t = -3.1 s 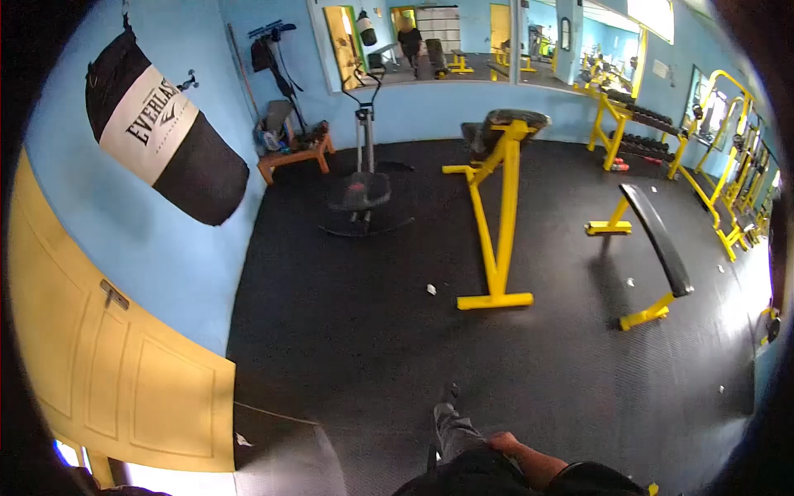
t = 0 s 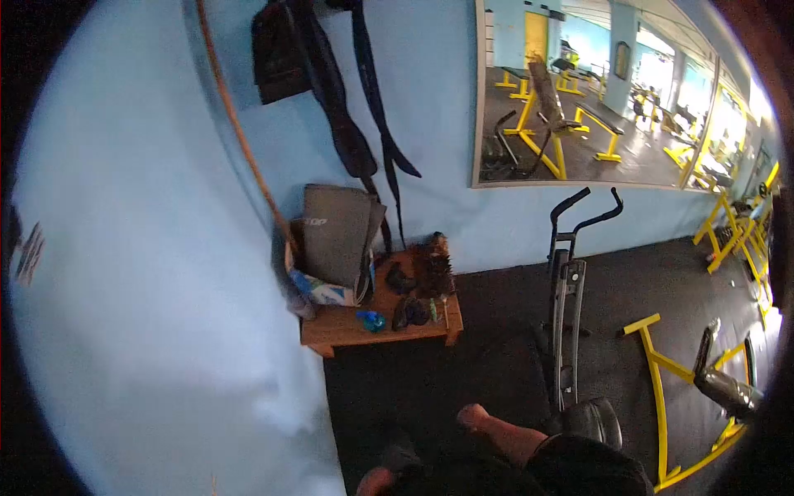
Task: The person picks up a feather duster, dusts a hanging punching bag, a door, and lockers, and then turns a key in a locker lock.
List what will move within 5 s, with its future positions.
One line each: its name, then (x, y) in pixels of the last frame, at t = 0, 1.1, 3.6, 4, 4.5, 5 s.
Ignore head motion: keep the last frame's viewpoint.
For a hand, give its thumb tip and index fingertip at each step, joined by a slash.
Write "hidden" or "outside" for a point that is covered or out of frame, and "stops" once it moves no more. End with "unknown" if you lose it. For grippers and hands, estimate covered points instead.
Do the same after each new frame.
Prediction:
brown feather duster: (434, 270) (445, 262) outside hidden hidden hidden
left hand: (401, 464)/(396, 461) (417, 342)/(412, 345) outside unknown
right hand: (464, 424)/(461, 423) (449, 310)/(454, 310) outside unknown

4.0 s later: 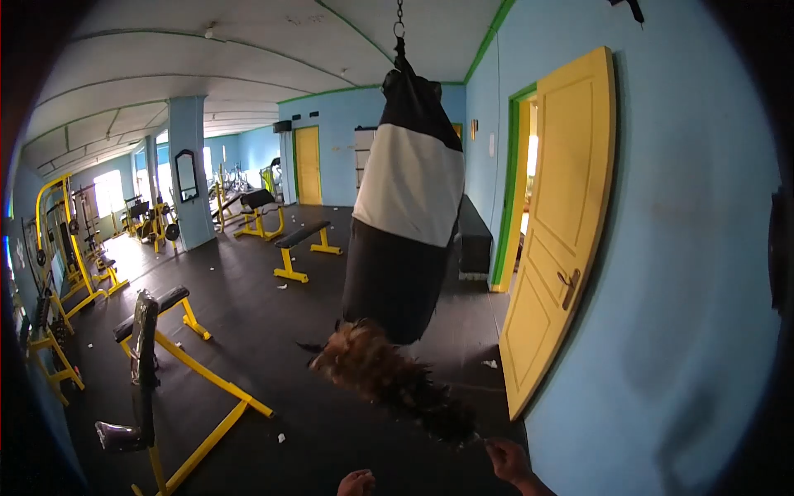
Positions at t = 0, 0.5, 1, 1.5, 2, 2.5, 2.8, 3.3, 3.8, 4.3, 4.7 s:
brown feather duster: (399, 386) (393, 332) (433, 157) (369, 254) (365, 231) (368, 244) (382, 146) (355, 151) (370, 204) (384, 125) (393, 109)
black and white punching bag: (406, 205) (406, 205) (408, 209) (420, 200) (422, 193) (415, 192) (402, 202) (398, 204) (392, 189) (403, 200) (405, 202)
left hand: (366, 474)/(370, 468) (370, 335)/(374, 328) (353, 324)/(357, 328) (373, 320)/(336, 304) (400, 319)/(362, 290) (417, 346)/(410, 319) (424, 352)/(424, 326) (431, 350)/(434, 324) (396, 362)/(397, 347) (373, 341)/(361, 318) (376, 337)/(363, 307)
right hand: (487, 451)/(487, 446) (492, 355)/(487, 345) (517, 234)/(515, 222) (457, 252)/(447, 240) (431, 239)/(426, 224) (458, 266)/(448, 251) (477, 184)/(466, 163) (455, 183)/(444, 165) (481, 215)/(473, 208) (487, 205)/(483, 194) (505, 203)/(499, 187)

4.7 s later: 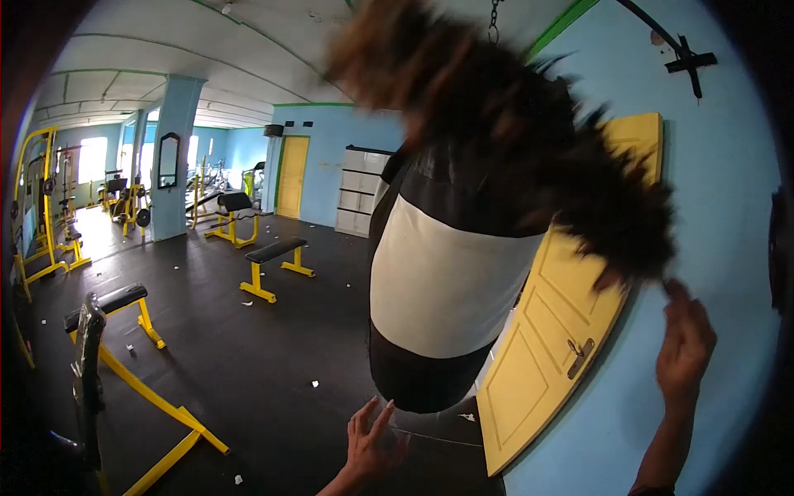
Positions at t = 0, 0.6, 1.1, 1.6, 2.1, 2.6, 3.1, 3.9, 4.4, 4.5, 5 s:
brown feather duster: (515, 136) (494, 204) (440, 291) (574, 112) (521, 53) (507, 9) outside (652, 39) (678, 168) (661, 214) (638, 300)
black and white punching bag: (449, 260) (454, 266) (476, 244) stops
left hand: (404, 440)/(390, 406) (423, 447)/(405, 411) (387, 461)/(359, 440) (415, 450)/(400, 429) (437, 373)/(440, 342) (508, 209)/(512, 148) (554, 172)/(552, 126) (634, 157)/(627, 101) (631, 198)/(643, 146) (634, 224)/(646, 168) (526, 442)/(541, 400)
right hand: (658, 321)/(657, 300) (651, 333)/(648, 308) (567, 404)/(566, 390) (676, 252)/(676, 236) (642, 167)/(639, 166) (602, 102)/(601, 89) (554, 50)/(552, 39) (656, 105)/(656, 98) (662, 232)/(665, 224) (638, 284)/(641, 278) (603, 360)/(600, 361)

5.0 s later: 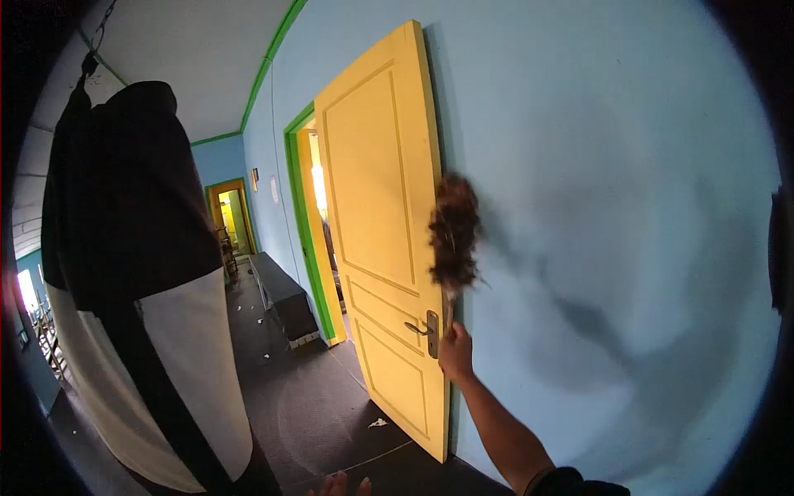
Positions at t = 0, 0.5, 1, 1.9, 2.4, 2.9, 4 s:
brown feather duster: (454, 238) (446, 424) (432, 346) (452, 418) (440, 445) (436, 464) (448, 223)
left hand: outside/(364, 465) (438, 452)/(411, 421) (445, 393)/(419, 377) (430, 342)/(436, 337) (429, 353)/(434, 348) (433, 348)/(434, 341) (393, 320)/(410, 314)
right hand: (448, 330)/(445, 332) (460, 463)/(461, 455) (455, 429)/(457, 422) (439, 459)/(441, 464) (404, 478)/(402, 482) (393, 481)/(386, 482) (390, 329)/(401, 321)

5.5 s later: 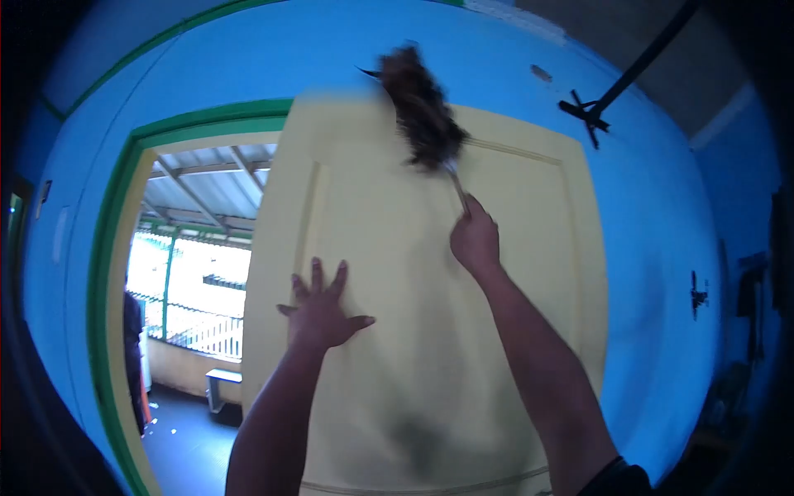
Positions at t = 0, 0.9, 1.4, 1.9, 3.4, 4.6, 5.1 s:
brown feather duster: (424, 114) (469, 183) (581, 212) (621, 286) (355, 318) (405, 387) (568, 399)
right hand: (467, 218)/(466, 201) (549, 304)/(545, 281) (628, 320)/(629, 301) (616, 411)/(620, 394) (442, 483)/(443, 451) outside/(491, 475) outside/(577, 495)

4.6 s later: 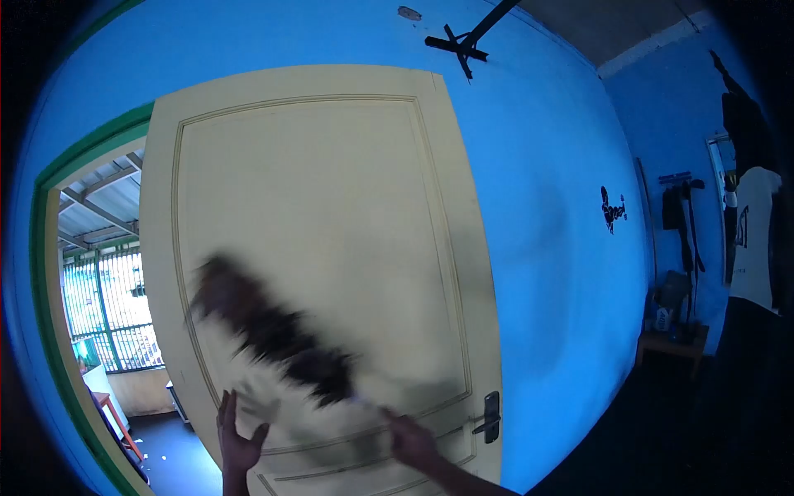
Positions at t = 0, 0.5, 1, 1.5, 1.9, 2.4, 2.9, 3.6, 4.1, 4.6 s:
brown feather duster: (283, 340) (456, 326) (473, 322) (409, 371) (343, 384) (227, 429) (269, 470) (337, 475) (404, 421) (468, 424)
left hand: (261, 431)/(233, 395) (310, 444)/(274, 405) (323, 448)/(275, 412) unknown
right hand: (392, 435)/(388, 411) (493, 441)/(494, 422) (496, 438)/(498, 422) (425, 482)/(424, 467) (402, 484)/(400, 469) (349, 470)/(329, 454) (379, 495)/(367, 485) outside (483, 490)/(479, 478) outside

